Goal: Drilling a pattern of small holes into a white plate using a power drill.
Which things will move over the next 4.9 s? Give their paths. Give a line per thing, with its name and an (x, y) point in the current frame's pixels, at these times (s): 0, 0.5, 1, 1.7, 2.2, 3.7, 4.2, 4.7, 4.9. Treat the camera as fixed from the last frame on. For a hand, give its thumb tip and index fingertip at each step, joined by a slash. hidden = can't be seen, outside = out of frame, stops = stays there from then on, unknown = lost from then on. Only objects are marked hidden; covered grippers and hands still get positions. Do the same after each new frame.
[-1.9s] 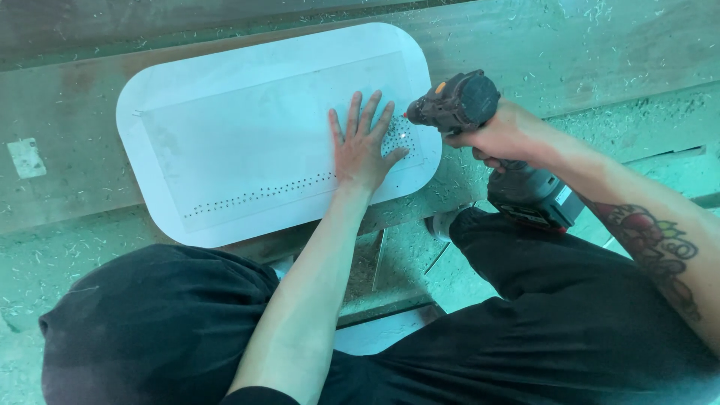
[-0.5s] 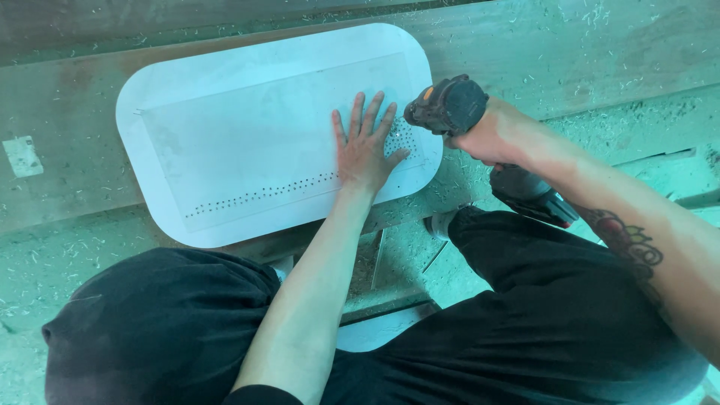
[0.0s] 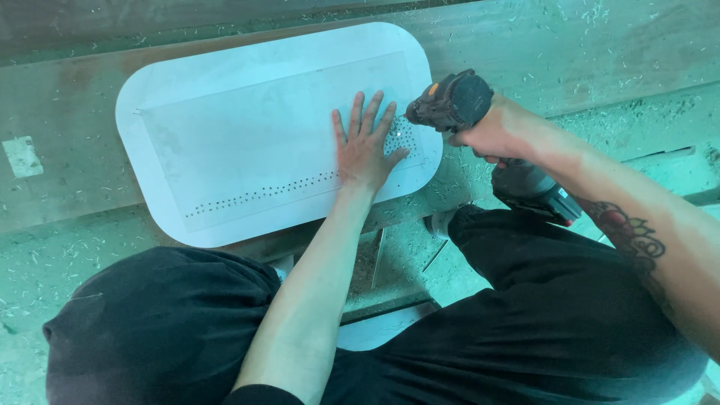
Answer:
dark gray cordless drill: (464, 113) (462, 116) (461, 117) (473, 112) (525, 59) (475, 75) (465, 70) (490, 56) (518, 58)
left hand: (407, 150)/(394, 105) (407, 150)/(394, 105) (407, 150)/(396, 104) (407, 147)/(395, 102) (267, 51)/(297, 33) (298, 16)/(339, 7) (381, 113)/(365, 70) (429, 144)/(409, 122) (397, 125)/(380, 99)
right hand: (425, 131)/(451, 141) (420, 133)/(450, 142) (415, 134)/(449, 143) (439, 124)/(457, 135) (488, 78)/(485, 71) (413, 187)/(415, 155) (456, 107)/(484, 66) (467, 66)/(481, 73) (486, 66)/(492, 87)

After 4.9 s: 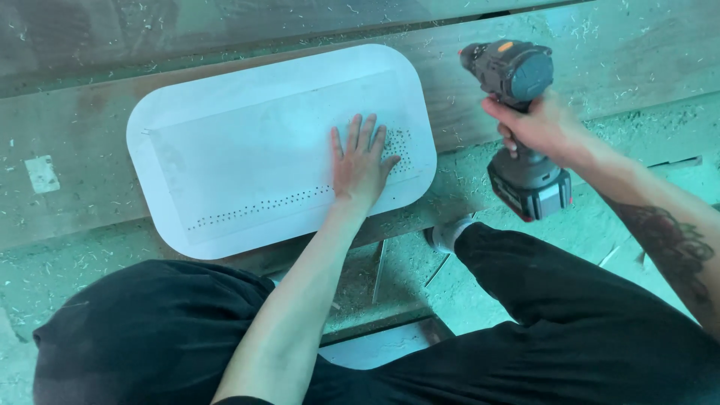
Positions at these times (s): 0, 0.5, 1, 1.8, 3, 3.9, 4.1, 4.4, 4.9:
dark gray cordless drill: (518, 92) (482, 126) (469, 132) (463, 136) (452, 125) stops
right hand: (487, 98)/(494, 118) (466, 148)/(469, 155) (462, 156)/(471, 169) (455, 158)/(466, 173) (439, 150)/(464, 166) (438, 150)/(460, 165) (434, 152)/(458, 166) (428, 144)/(457, 160) (433, 144)/(456, 160)

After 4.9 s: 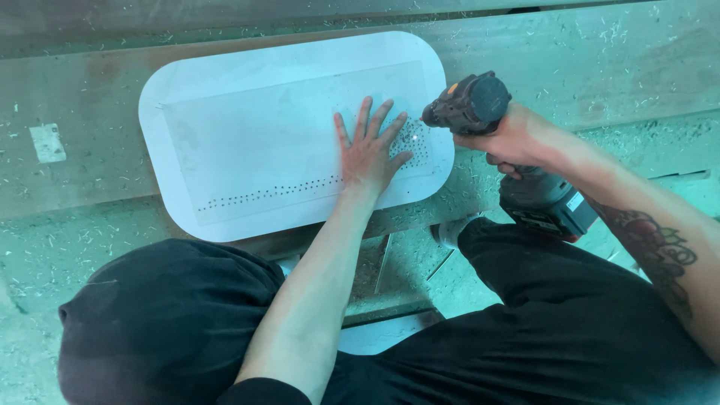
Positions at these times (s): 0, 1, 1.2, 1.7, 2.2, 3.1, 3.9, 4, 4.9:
right hand: (457, 131)/(479, 148) (480, 145)/(495, 161) (478, 145)/(485, 159) (469, 142)/(478, 156) (469, 142)/(482, 159) (461, 133)/(484, 150) (469, 135)/(488, 149) (470, 137)/(489, 151) (457, 134)/(470, 138)

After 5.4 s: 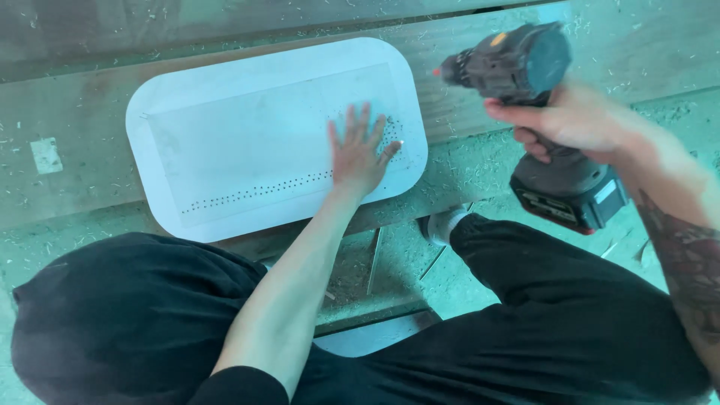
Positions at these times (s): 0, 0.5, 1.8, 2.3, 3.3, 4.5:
dark gray cordless drill: (526, 90) (582, 95) (439, 128) (428, 140) (425, 154) (413, 151)
left hand: (403, 151)/(390, 120) (327, 169)/(317, 160) (356, 165)/(331, 123) (362, 165)/(350, 128) stops
right hand: (493, 117)/(496, 122) (540, 117)/(541, 120) (420, 146)/(448, 168) (406, 156)/(426, 166) (417, 175)/(407, 154) (392, 169)/(394, 156)

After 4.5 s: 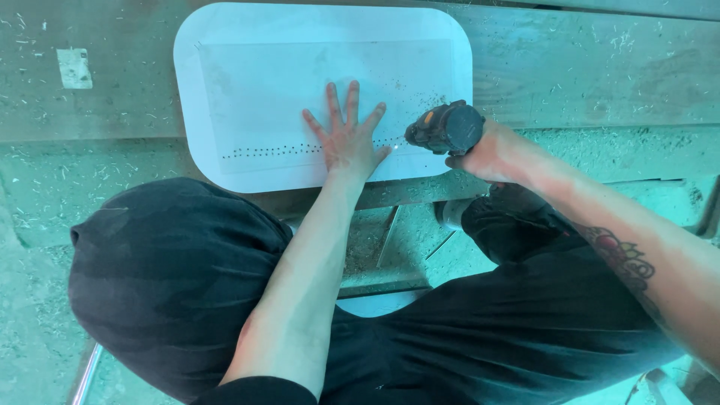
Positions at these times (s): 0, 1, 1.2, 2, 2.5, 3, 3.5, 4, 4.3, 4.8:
right hand: (434, 156)/(437, 142) (428, 156)/(440, 154) (430, 158)/(444, 158) (462, 171)/(453, 145) (450, 157)/(468, 170) (448, 161)/(453, 157) (442, 167)/(433, 140) (454, 169)/(438, 140) (452, 171)/(438, 140) (446, 167)/(440, 142)

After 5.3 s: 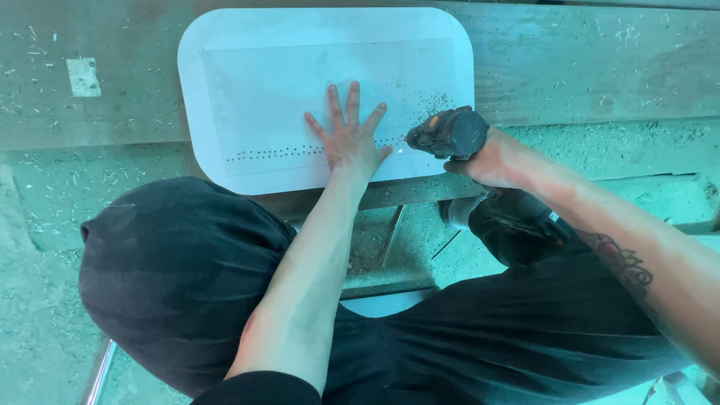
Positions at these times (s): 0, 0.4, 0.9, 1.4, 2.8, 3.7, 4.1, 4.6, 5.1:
dark gray cordless drill: (462, 144) (463, 144) (465, 142) (466, 142) (480, 119) (468, 130) (467, 123) (463, 126) (464, 128)
left hand: (391, 148)/(384, 105) (391, 147)/(383, 106) (392, 148)/(385, 105) (393, 148)/(386, 105) (390, 129)/(378, 104) stops
right hand: (441, 164)/(442, 145) (439, 164)/(446, 151) (435, 161)/(448, 156) (436, 160)/(455, 162) (458, 140)/(486, 157) (450, 148)/(469, 160) (437, 141)/(456, 153) stops

